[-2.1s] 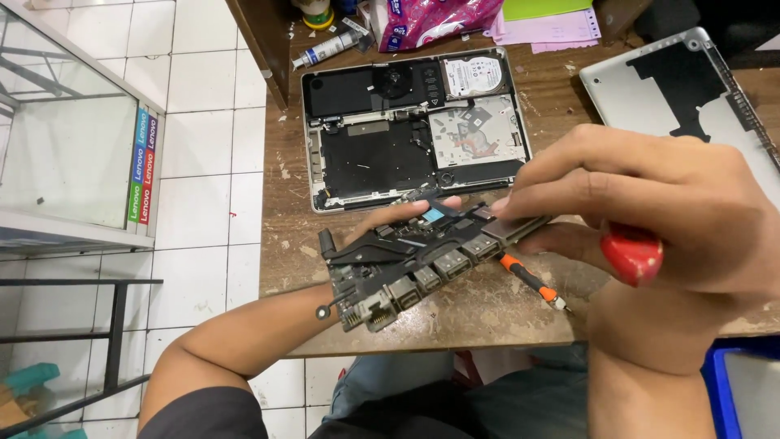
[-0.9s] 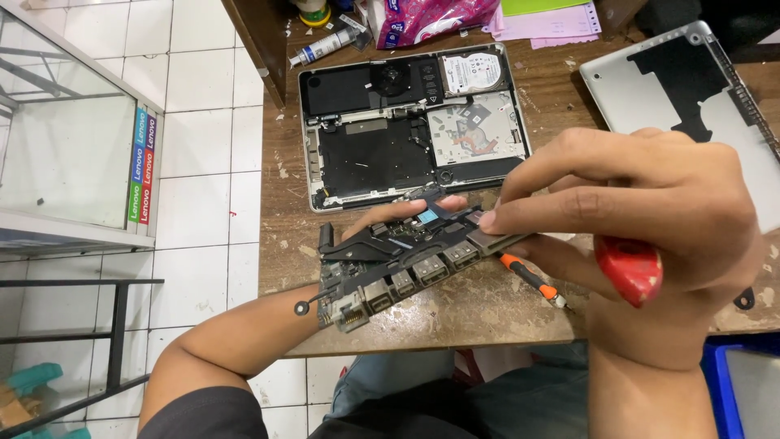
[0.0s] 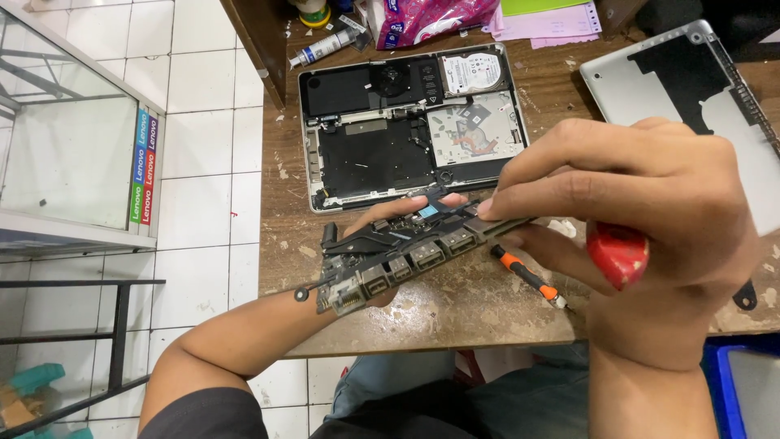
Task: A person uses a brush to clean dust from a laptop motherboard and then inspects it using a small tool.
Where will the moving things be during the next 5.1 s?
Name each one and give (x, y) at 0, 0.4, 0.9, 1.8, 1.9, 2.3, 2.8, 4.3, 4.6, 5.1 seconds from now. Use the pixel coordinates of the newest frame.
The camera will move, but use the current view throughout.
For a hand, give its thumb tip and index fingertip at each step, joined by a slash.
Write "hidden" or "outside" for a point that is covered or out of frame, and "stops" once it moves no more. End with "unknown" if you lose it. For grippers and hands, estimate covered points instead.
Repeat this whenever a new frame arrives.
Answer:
black laptop motherboard: (402, 248) (418, 184) (471, 121) (417, 171) (419, 172) (426, 184) stops
red-handled paintbrush: (618, 254) (592, 150) (674, 62) (505, 39) (535, 20) (477, 75) (454, 91) (464, 85) (485, 73) (475, 90)
left hand: (401, 270)/(421, 206) (402, 223)/(481, 240) (442, 240)/(470, 220) (348, 144)/(448, 152) (351, 146)/(450, 157) (372, 152)/(454, 169) (380, 149)/(458, 173) (383, 153)/(457, 169) (377, 153)/(458, 167) (383, 156)/(456, 170)
right hand: (487, 214)/(493, 216) (490, 148)/(500, 123) (559, 59)/(570, 36) (476, 43)/(495, 71) (509, 17)/(487, 42) (435, 62)/(437, 70) (421, 94)/(430, 99) (424, 86)/(432, 94) (445, 69)/(453, 76) (432, 91)/(443, 95)

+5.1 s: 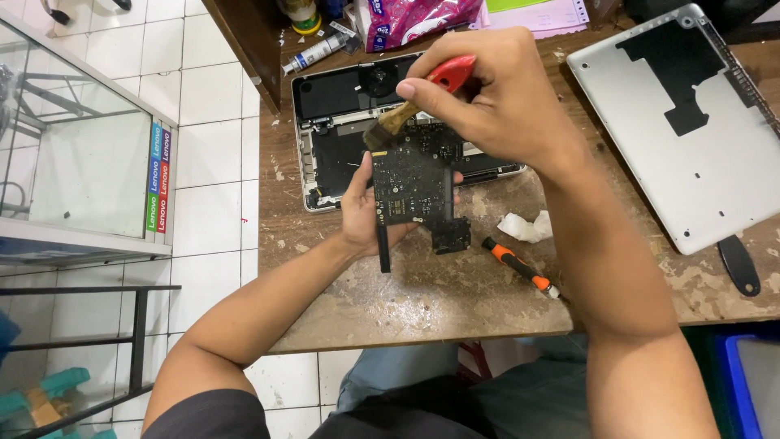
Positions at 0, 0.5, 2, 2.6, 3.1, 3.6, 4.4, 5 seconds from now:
black laptop motherboard: (413, 178) (404, 166) (404, 167) (401, 172) (402, 172) (400, 176) (399, 169) (400, 170)
red-handled paintbrush: (439, 82) (439, 66) (428, 82) (414, 100) (416, 105) (404, 122) (419, 104) (425, 91)
left hand: (367, 152)/(440, 163) (356, 143)/(431, 150) (356, 141)/(431, 149) (357, 142)/(430, 146) (356, 142)/(426, 139) (356, 142)/(421, 141) (355, 141)/(425, 137) (355, 142)/(429, 145)
right hand: (397, 85)/(410, 89) (404, 66)/(416, 70) (393, 86)/(404, 90) (381, 108)/(392, 113) (381, 112)/(399, 116) (371, 134)/(383, 132) (382, 113)/(398, 115) (387, 96)/(400, 99)

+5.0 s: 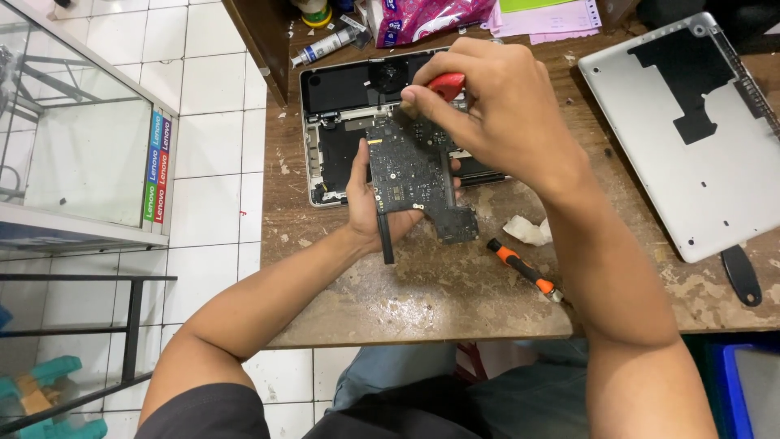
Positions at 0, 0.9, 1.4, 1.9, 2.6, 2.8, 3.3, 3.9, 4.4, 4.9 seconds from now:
red-handled paintbrush: (442, 88) (452, 79) (458, 80) (457, 80) (481, 63) (475, 73) (478, 70) (495, 55) (494, 58) (490, 74)
right hand: (403, 91)/(416, 95) (418, 77)/(431, 86) (417, 83)/(434, 92) (418, 82)/(437, 89) (444, 63)/(461, 69) (435, 77)/(450, 86) (441, 73)/(457, 82) (460, 53)/(484, 64) (456, 57)/(477, 71) (446, 80)/(458, 93)

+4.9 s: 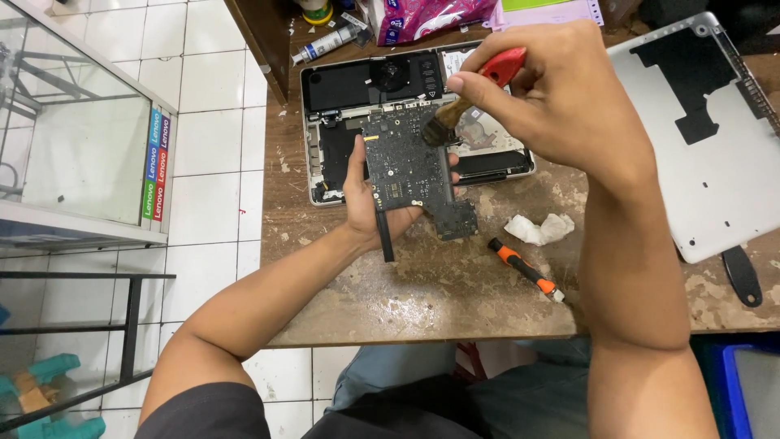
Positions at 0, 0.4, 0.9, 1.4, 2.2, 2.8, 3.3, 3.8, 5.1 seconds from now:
red-handled paintbrush: (494, 72) (503, 53) (497, 61) (489, 70) (486, 71) (471, 92) (453, 102) (433, 125) (412, 135)
right hand: (450, 78)/(461, 91) (471, 51)/(494, 55) (461, 62)/(481, 71) (448, 77)/(466, 87) (447, 80)/(460, 82) (430, 103)/(443, 113) (416, 116)/(425, 117) (395, 140)/(405, 139) (375, 150)/(385, 138)

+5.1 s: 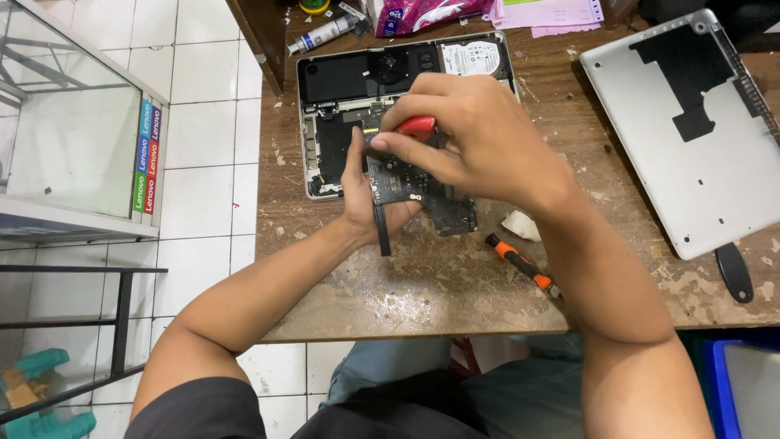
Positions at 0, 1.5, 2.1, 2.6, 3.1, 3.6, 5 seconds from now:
black laptop motherboard: (403, 168) (405, 158) (404, 156) (405, 156) (404, 156) (402, 157) (425, 176)
red-handled paintbrush: (413, 128) (434, 112) (443, 103) (447, 100) (451, 111) (447, 131) (466, 117)
left hand: (358, 122)/(426, 128) (358, 124)/(429, 124) (358, 123)/(430, 120) (358, 123)/(436, 123) (356, 125)/(434, 126) (357, 123)/(430, 131) (389, 138)/(435, 164)
right hand: (376, 143)/(386, 132) (399, 117)/(417, 108) (409, 109)/(431, 102) (415, 104)/(438, 99) (417, 119)/(434, 112) (414, 150)/(431, 144) (437, 126)/(458, 122)

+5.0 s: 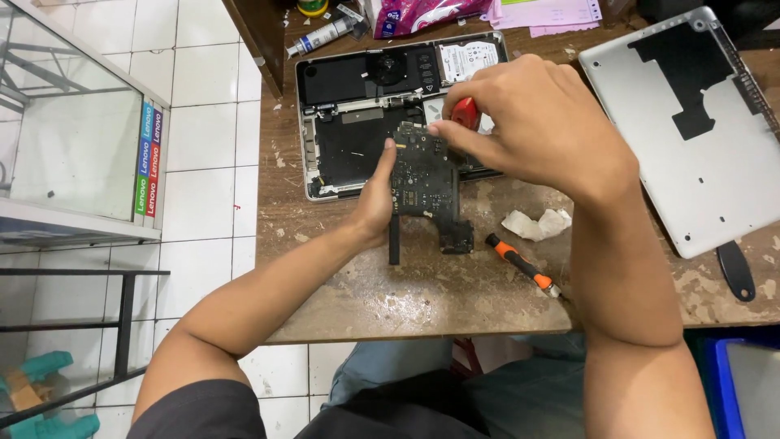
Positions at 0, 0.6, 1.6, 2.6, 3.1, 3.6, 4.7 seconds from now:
black laptop motherboard: (424, 177) (421, 178) (419, 187) (417, 185) (418, 182) (418, 181) (421, 206)
red-handled paintbrush: (463, 117) (458, 120) (409, 145) (402, 138) (425, 136) (432, 128) (406, 166)
left hand: (388, 139)/(434, 165) (412, 155)/(385, 139) (370, 121)/(388, 127) (373, 131)/(386, 127) (392, 149)/(388, 132) (389, 143)/(388, 125) (391, 136)/(397, 134)
right hand: (434, 127)/(455, 123) (436, 137)/(455, 128) (390, 173)/(400, 158) (385, 158)/(388, 135) (406, 162)/(430, 154) (413, 153)/(440, 141) (387, 195)/(395, 182)

